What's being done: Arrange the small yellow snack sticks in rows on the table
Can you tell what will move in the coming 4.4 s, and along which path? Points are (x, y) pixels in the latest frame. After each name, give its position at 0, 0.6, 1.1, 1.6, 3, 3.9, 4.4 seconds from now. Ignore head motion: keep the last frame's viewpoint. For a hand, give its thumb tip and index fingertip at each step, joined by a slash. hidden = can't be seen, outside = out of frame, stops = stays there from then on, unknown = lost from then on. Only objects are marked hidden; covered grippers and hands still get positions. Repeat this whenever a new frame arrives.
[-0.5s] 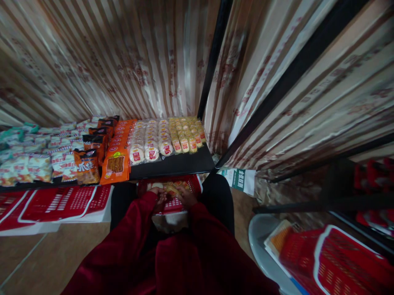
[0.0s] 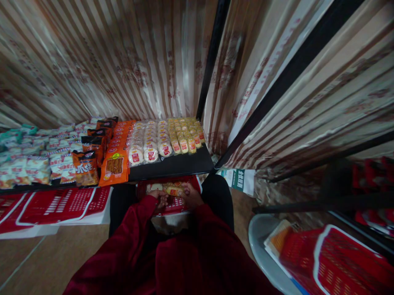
small yellow wrapped snack stick: (175, 192) (180, 191) (182, 182) (184, 170) (202, 146) (200, 144) (199, 144)
left hand: (169, 191)/(170, 194) (172, 197)/(172, 192) (183, 190)/(182, 188) (186, 178)/(184, 178) (203, 152)/(201, 149) (201, 152)/(198, 146) (200, 152)/(199, 148)
right hand: (180, 193)/(180, 187) (182, 188)/(183, 182) (182, 180)/(180, 174) (187, 176)/(187, 168) (204, 156)/(207, 148) (201, 153)/(203, 144) (201, 153)/(201, 144)

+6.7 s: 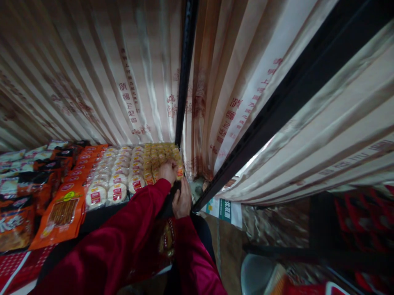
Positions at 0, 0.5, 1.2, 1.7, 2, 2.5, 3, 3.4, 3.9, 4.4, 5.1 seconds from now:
left hand: (176, 167)/(177, 166) (177, 163)/(179, 163) (178, 164)/(179, 165) (178, 164)/(179, 166) (177, 165)/(177, 166) (177, 165)/(178, 166) (175, 166)/(178, 164) (171, 164)/(173, 164) (166, 196)/(170, 189) (167, 195)/(169, 187) (171, 190)/(173, 180)

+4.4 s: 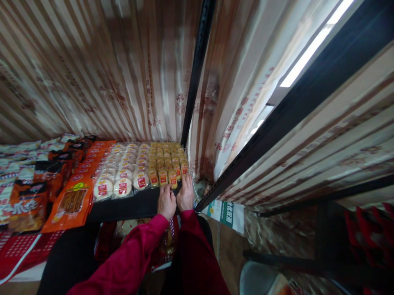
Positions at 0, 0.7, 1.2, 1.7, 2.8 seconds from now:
left hand: (171, 193)/(173, 185) (175, 189)/(176, 179) (181, 185)/(185, 178) (188, 186)/(191, 179) (173, 210)/(180, 210)
right hand: (183, 190)/(183, 175) (185, 193)/(184, 180) (184, 188)/(187, 179) (183, 189)/(185, 178) (174, 208)/(174, 198)

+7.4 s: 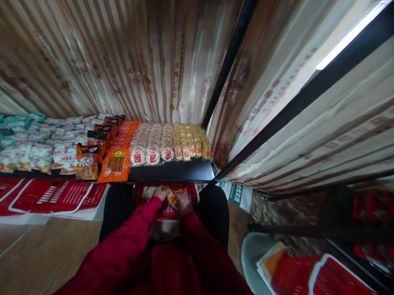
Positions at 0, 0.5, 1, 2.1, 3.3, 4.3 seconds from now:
small yellow wrapped snack stick: (172, 198) (178, 191) (186, 175) (198, 156) (200, 152) (200, 153)
left hand: (170, 191)/(169, 191) (175, 188)/(174, 189) (186, 182)/(185, 179) (196, 161)/(195, 158) (199, 156)/(198, 152) (198, 160)/(199, 158)
right hand: (171, 201)/(173, 198) (178, 198)/(180, 194) (187, 183)/(189, 179) (198, 170)/(200, 161) (198, 165)/(201, 156) (200, 167)/(201, 159)

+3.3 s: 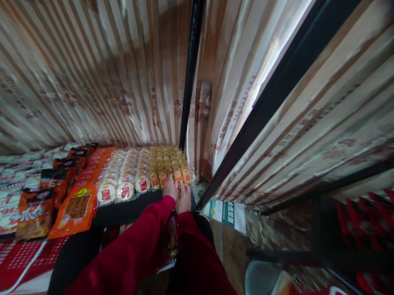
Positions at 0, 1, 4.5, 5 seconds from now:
left hand: (176, 182)/(175, 176) (175, 187)/(176, 184) unknown

